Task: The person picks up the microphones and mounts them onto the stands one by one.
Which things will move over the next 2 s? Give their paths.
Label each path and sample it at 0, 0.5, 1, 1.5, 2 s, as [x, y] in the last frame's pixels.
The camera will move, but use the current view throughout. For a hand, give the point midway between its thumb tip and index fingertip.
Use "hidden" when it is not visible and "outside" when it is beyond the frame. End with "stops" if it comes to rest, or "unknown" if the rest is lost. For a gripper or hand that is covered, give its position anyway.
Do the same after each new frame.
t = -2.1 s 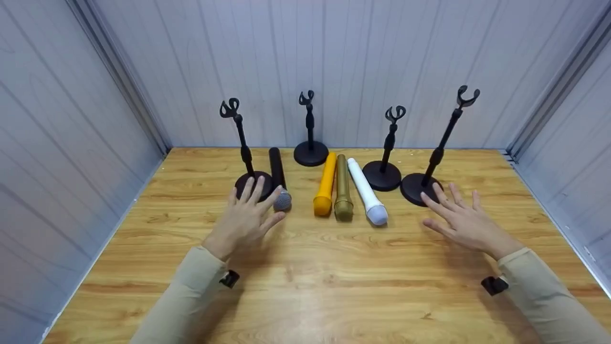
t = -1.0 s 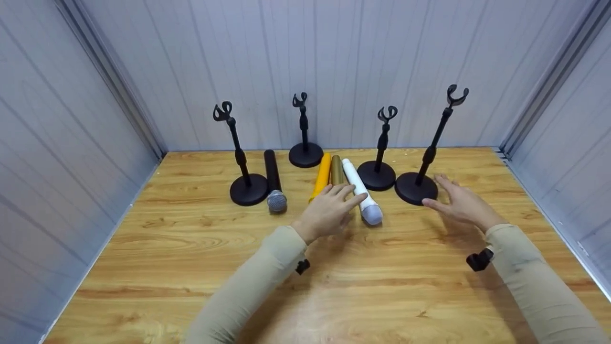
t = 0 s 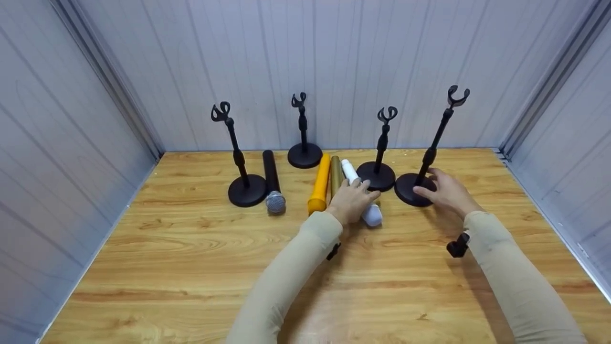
white microphone: [362, 193] [362, 194] [366, 195] [371, 190] [354, 162]
black microphone stand: [430, 155] [429, 155] [429, 157] [426, 163] [413, 180]
left hand: [367, 199] [363, 203] [367, 201] [373, 191] [361, 164]
right hand: [416, 177] [413, 187] [413, 190] [411, 197] [400, 212]

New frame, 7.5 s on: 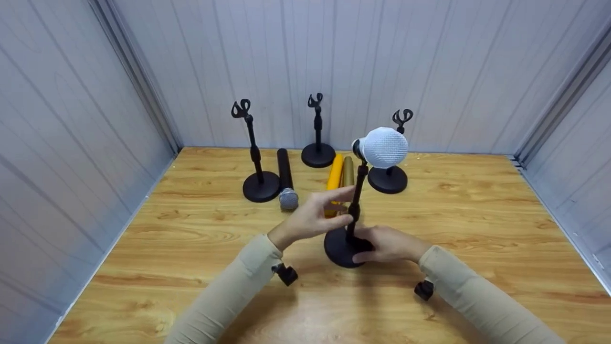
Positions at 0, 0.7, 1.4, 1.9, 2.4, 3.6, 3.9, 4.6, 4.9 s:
left hand: [352, 200] [359, 211] [358, 211] [358, 211] [360, 210] [359, 210] [359, 208] stops
right hand: [348, 249] [350, 250] [348, 242] [345, 239] [350, 242] [346, 239] [348, 241] [341, 234] [342, 234]

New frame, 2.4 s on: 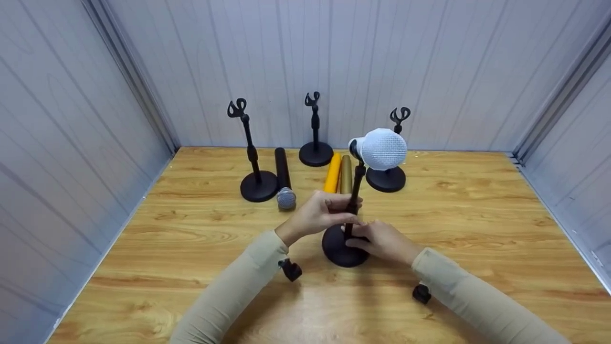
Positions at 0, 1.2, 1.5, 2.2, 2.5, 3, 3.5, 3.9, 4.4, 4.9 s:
left hand: [357, 210] [357, 209] [356, 207] [356, 202] [356, 203] [355, 192] [357, 201] [357, 201] [354, 195] [354, 201]
right hand: [348, 242] [344, 238] [345, 240] [339, 233] [340, 233] [338, 233] [346, 241] [347, 241] [339, 233] [339, 233]

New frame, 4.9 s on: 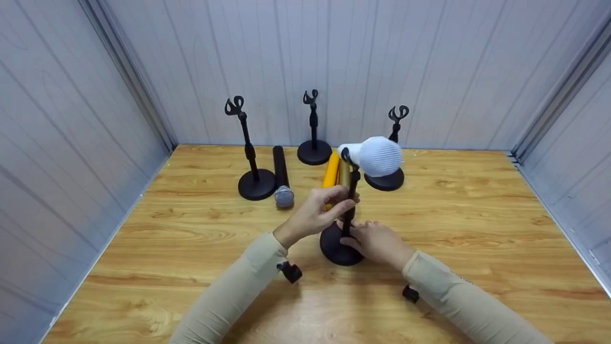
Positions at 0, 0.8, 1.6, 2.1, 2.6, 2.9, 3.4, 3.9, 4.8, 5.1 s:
right hand: [337, 232] [338, 233] [342, 231] [340, 231] [339, 230] [339, 230] [347, 207] [343, 209] stops

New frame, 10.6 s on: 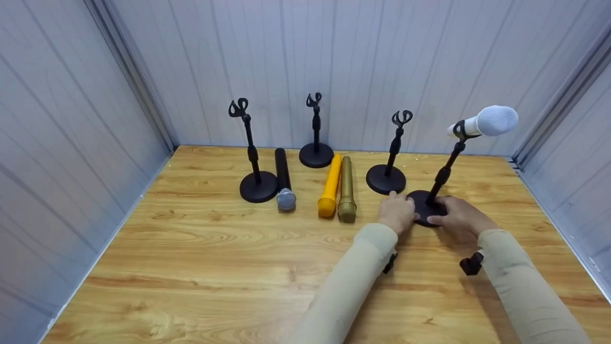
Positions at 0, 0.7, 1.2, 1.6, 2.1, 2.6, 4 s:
left hand: [412, 208] [415, 205] [410, 204] [393, 191] [370, 179] [361, 181] [348, 195]
right hand: [425, 207] [428, 202] [429, 203] [424, 204] [404, 178] [392, 168] [382, 177]

